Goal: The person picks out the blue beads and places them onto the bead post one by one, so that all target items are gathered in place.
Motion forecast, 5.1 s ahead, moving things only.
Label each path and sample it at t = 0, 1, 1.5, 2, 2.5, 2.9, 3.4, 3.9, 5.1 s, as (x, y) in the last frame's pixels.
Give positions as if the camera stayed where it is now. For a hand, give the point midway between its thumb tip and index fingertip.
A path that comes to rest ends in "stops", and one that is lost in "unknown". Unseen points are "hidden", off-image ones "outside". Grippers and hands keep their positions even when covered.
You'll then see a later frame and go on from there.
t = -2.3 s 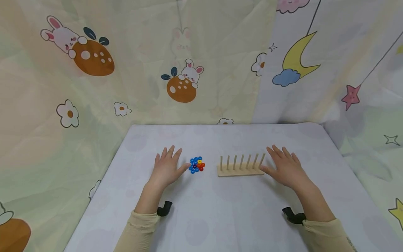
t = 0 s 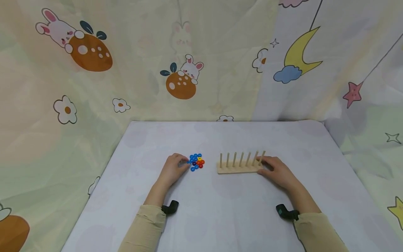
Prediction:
blue bead: (190, 163) (202, 145) (214, 147) (221, 151) (222, 153) (222, 157) (221, 161) (221, 165) (220, 165)
left hand: (190, 164) (204, 147) (215, 149) (222, 153) (223, 155) (223, 158) (223, 163) (223, 166) (200, 161)

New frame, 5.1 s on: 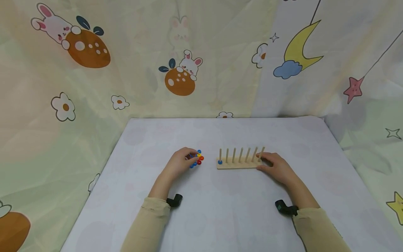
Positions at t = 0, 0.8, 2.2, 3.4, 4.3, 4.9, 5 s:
blue bead: (192, 166) (192, 166) (190, 163) (203, 150) (221, 148) (221, 150) (221, 152)
left hand: (200, 158) (192, 166) (192, 165) (205, 152) (223, 150) (223, 153) (223, 154)

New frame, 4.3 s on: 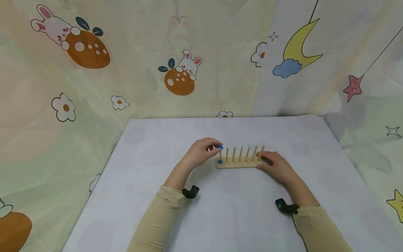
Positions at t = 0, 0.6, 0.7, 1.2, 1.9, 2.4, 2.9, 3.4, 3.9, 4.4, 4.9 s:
blue bead: (220, 147) (221, 150) (221, 151) (221, 155) (221, 159) stops
left hand: (223, 149) (223, 152) (223, 153) (223, 158) (222, 161) (221, 160) (206, 159) (196, 162) stops

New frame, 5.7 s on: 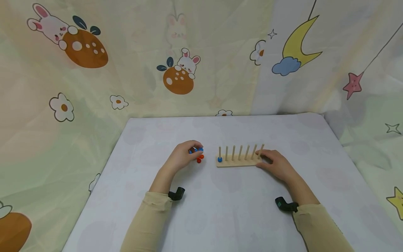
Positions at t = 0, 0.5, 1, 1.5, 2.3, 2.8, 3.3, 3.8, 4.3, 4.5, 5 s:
blue bead: (201, 150) (213, 144) (220, 146) (220, 149) (220, 156) stops
left hand: (204, 151) (217, 147) (223, 147) (223, 149) (223, 157) (222, 159) (220, 157) (201, 152) (192, 153) stops

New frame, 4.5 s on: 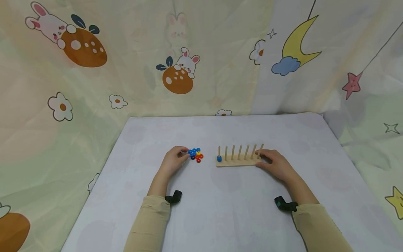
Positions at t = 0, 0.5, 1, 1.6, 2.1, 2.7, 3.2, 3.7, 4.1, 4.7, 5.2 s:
blue bead: (190, 155) (190, 155) (189, 155) (189, 154) (189, 152) (196, 145) (207, 142) (217, 143) (220, 146) (219, 148) (220, 151)
left hand: (190, 153) (190, 156) (190, 156) (190, 155) (189, 152) (197, 146) (209, 144) (218, 145) (221, 148) (221, 150) (221, 152)

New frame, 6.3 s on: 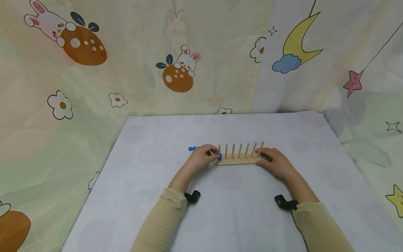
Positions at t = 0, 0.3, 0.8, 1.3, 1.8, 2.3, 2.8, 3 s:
left hand: (221, 155) (216, 153) (203, 148) (194, 146) stops

